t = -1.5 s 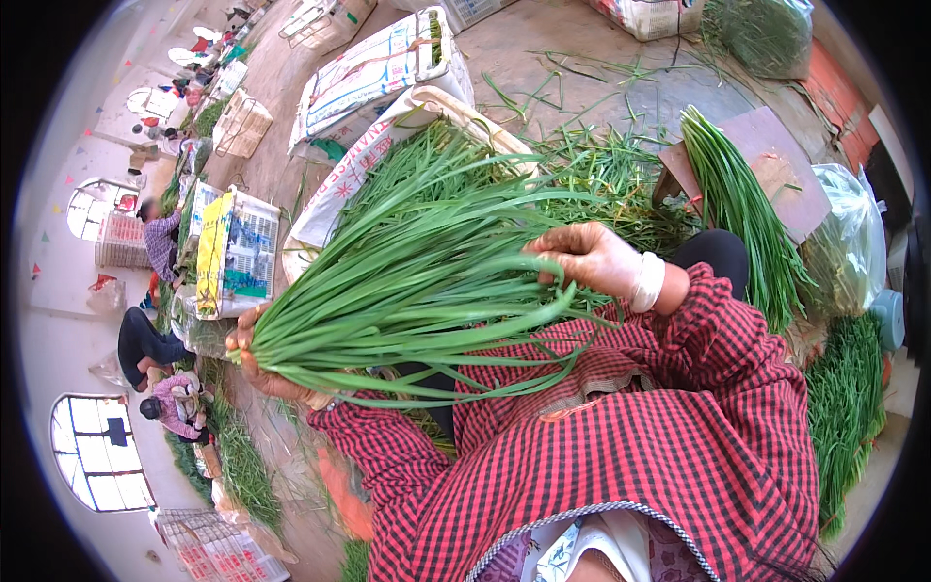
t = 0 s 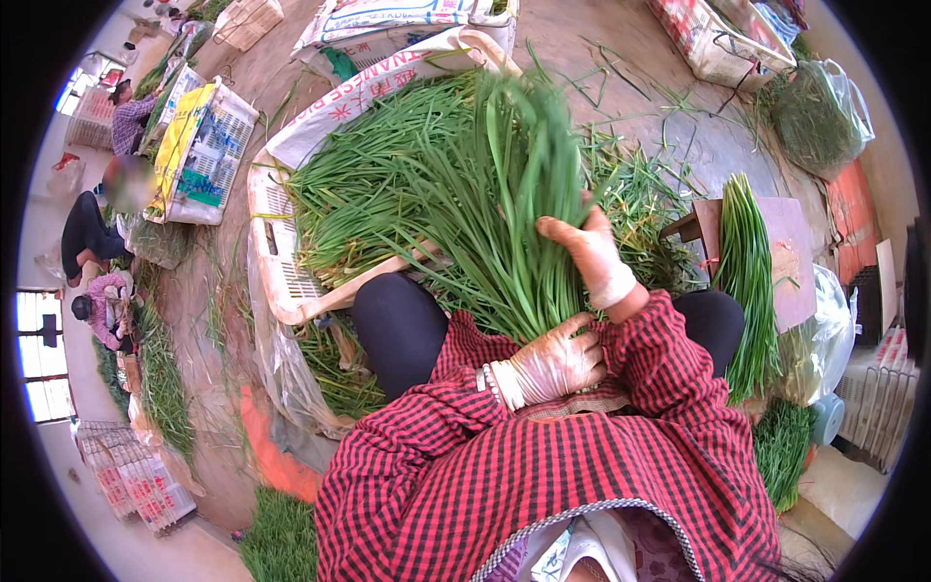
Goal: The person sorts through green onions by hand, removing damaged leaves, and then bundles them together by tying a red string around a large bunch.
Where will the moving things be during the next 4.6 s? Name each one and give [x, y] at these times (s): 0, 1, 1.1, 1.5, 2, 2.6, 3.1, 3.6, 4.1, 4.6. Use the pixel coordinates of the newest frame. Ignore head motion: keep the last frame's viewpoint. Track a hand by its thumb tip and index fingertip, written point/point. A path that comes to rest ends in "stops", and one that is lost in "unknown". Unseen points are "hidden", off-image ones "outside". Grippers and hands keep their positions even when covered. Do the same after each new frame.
handful of green onions: [521, 218] [680, 230] [714, 227] hidden [735, 233] hidden hidden hidden hidden hidden
white plastic basket of green onions: [386, 182] [386, 182] [386, 182] [386, 182] [386, 182] [386, 182] [401, 186] [377, 198] [360, 199] [354, 193]
left hand: [585, 371]/[594, 365] [750, 348]/[777, 334] [772, 384]/[785, 373] unknown
right hand: [541, 221]/[549, 192] [618, 350]/[664, 263] [642, 369]/[688, 284] [803, 404]/[861, 349] [725, 231]/[755, 208] [731, 236]/[757, 208] [548, 170]/[524, 129] [325, 189]/[330, 160] [323, 197]/[324, 177] [309, 182]/[304, 166]

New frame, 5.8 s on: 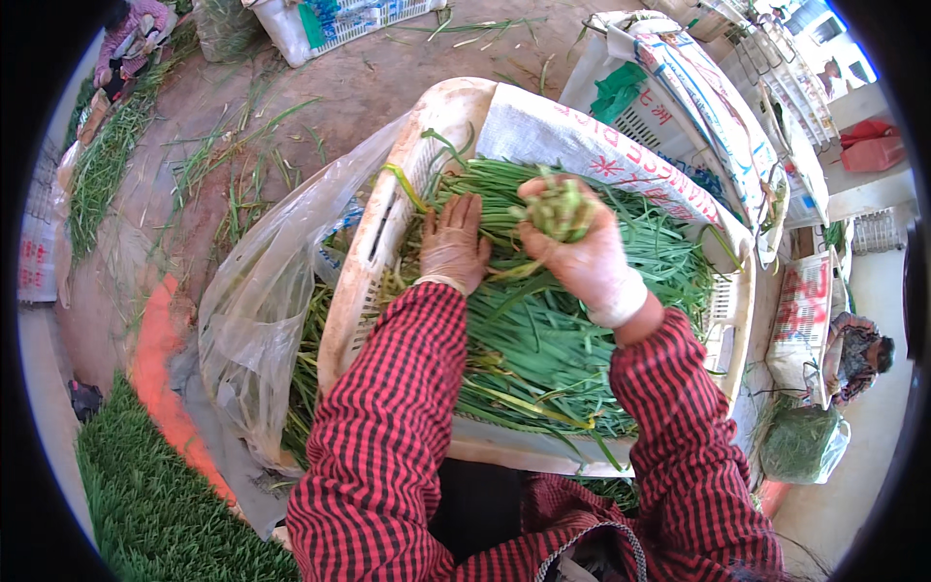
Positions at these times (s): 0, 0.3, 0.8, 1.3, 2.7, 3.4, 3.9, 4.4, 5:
handful of green onions: [564, 233] [777, 303] [793, 516] [684, 545] outside outside outside [639, 581] [637, 580]
left hand: [480, 240]/[475, 193] [472, 234]/[462, 191] [786, 557]/[816, 495] [679, 526]/[675, 548] outside/[599, 580] outside outside outside/[570, 581] outside/[573, 581]
right hand: [526, 218]/[532, 186] [901, 327]/[898, 286] unknown

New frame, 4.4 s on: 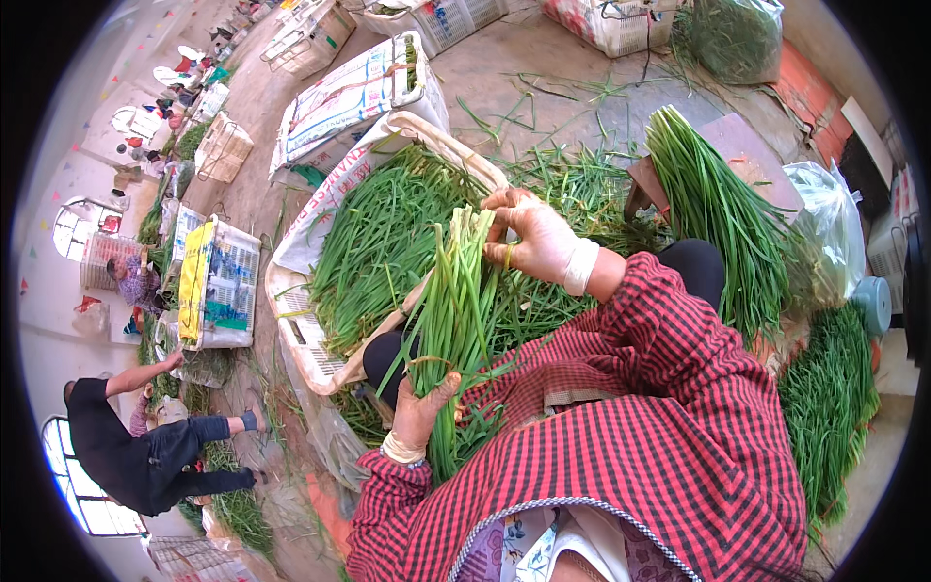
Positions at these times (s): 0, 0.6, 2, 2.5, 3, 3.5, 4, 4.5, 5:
handful of green onions: [454, 320] [464, 320] [428, 328] [435, 319] [438, 334] [468, 356] [455, 343] [451, 352] [453, 361]
left hand: [454, 381]/[448, 369] [459, 382]/[455, 367] [409, 392]/[391, 349] [424, 381]/[397, 334] [391, 395]/[398, 349] [412, 391]/[437, 357] [405, 396]/[409, 362] [408, 392]/[414, 364] [406, 391]/[422, 359]
right hand: [490, 255]/[499, 242] [532, 274]/[515, 249] [551, 255]/[554, 259] [486, 297]/[487, 300] [553, 265]/[561, 262] [476, 315]/[472, 304] [599, 231]/[602, 219] [499, 320]/[502, 299] [488, 336]/[489, 322]

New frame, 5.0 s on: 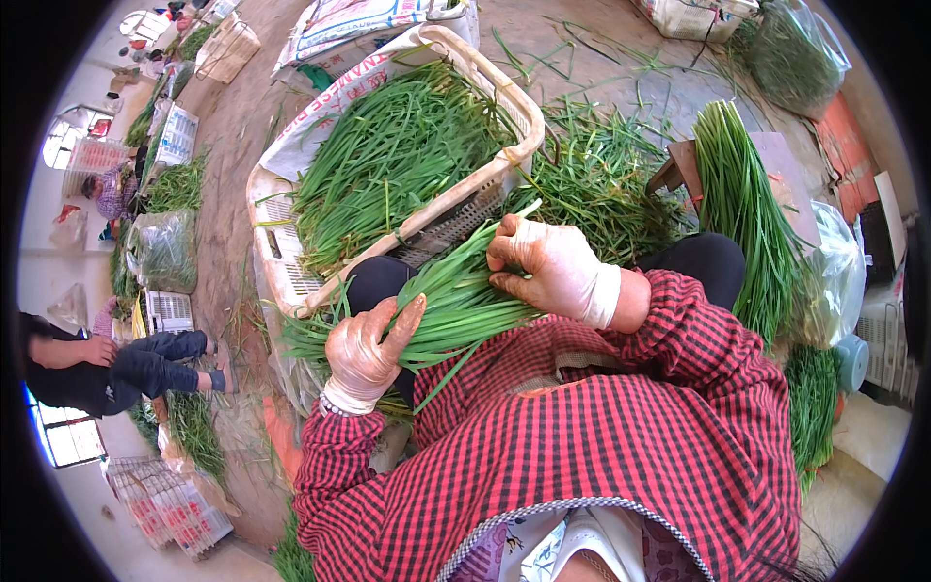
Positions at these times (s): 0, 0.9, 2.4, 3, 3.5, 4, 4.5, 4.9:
handful of green onions: [454, 303] [439, 265] [556, 204] [582, 192] [570, 205] [587, 196] [537, 257] [542, 265]
left hand: [393, 328]/[421, 295] [381, 323]/[377, 278] [471, 145]/[466, 135] [445, 184]/[430, 157] [504, 162]/[505, 164] [472, 244]/[481, 212] [476, 165]/[517, 134] [493, 162]/[500, 149]
right hand: [500, 282]/[505, 266] [634, 248]/[640, 218] [565, 267]/[553, 248] [581, 244]/[577, 225] [571, 262]/[565, 241] [591, 253]/[578, 238] [559, 254]/[532, 298] [540, 238]/[550, 217]

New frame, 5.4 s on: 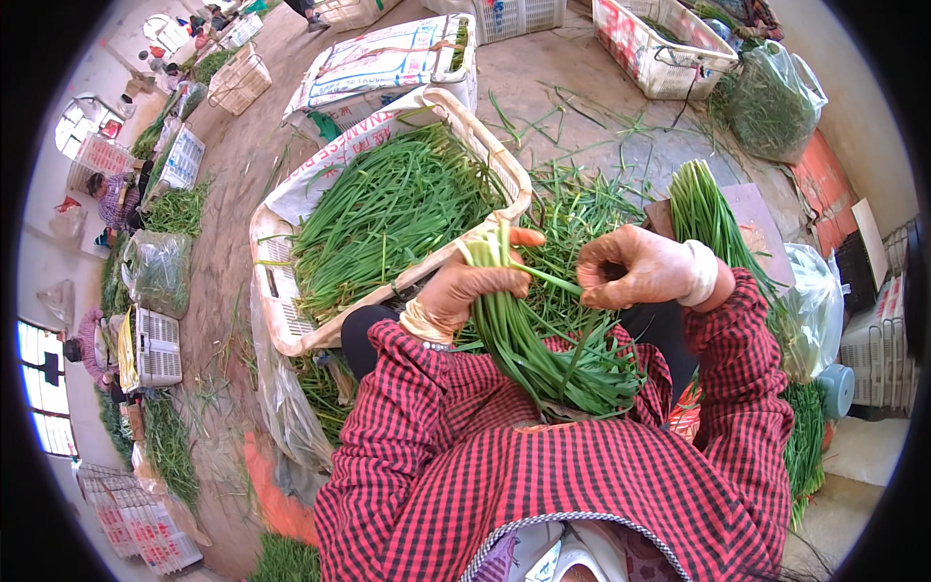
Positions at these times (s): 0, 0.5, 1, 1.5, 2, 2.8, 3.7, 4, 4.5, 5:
handful of green onions: [524, 342] [484, 287] [382, 337] [384, 375] [388, 404] [363, 308] [407, 244] [398, 245] [392, 243] [447, 232]
left hand: [521, 272]/[530, 241] [406, 213]/[428, 188] [232, 327]/[228, 319] [206, 439]/[204, 454] [242, 453]/[253, 465] [241, 264]/[251, 240] [269, 254]/[279, 239] [248, 265]/[259, 247] [241, 259]/[253, 249] [374, 181]/[371, 160]
right hand: [587, 303]/[596, 298] [508, 262]/[519, 263] [605, 295]/[607, 284] [531, 334]/[527, 322] [426, 346]/[408, 328] [596, 221]/[594, 186] [466, 293]/[471, 277] [569, 289]/[568, 284] [595, 243]/[586, 218] [464, 268]/[479, 252]

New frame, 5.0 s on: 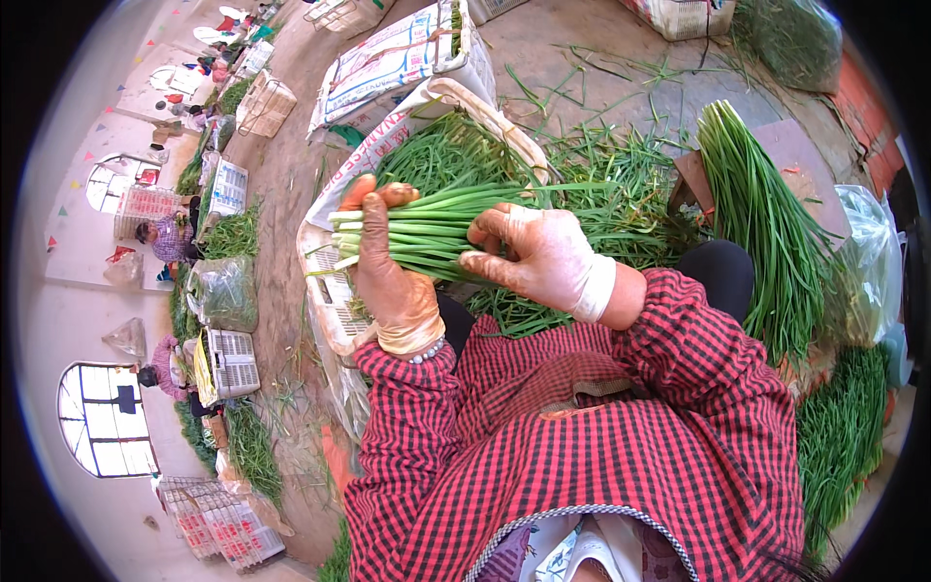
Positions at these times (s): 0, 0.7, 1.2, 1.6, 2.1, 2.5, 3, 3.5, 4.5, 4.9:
handful of green onions: [451, 233] [516, 270] [786, 90] [759, 186] hidden hidden hidden hidden hidden hidden
large bunch of green onions: [756, 211] [756, 211] [756, 211] [756, 211] [756, 211] [756, 211] [750, 172] [745, 186] [745, 186] [752, 193]
red string: hidden hidden [708, 217] [708, 217] [708, 217] [708, 217] [708, 217] [712, 214] [772, 146] [735, 175]
left hand: [370, 202]/[368, 181] [527, 218]/[528, 199] [692, 12]/[694, 10] [741, 192]/[711, 169] [767, 186]/[769, 168] [558, 90]/[560, 92] [696, 238]/[680, 228] [702, 228]/[696, 226] [698, 180]/[701, 186] [721, 181]/[722, 185]
right hand: [474, 263]/[490, 245] [550, 203]/[552, 100] [781, 132]/[759, 47] [760, 158]/[766, 148] [752, 145]/[748, 145] [755, 141]/[748, 146] [761, 151]/[760, 166] [777, 187]/[781, 193] [763, 164]/[762, 162] [760, 147]/[758, 151]

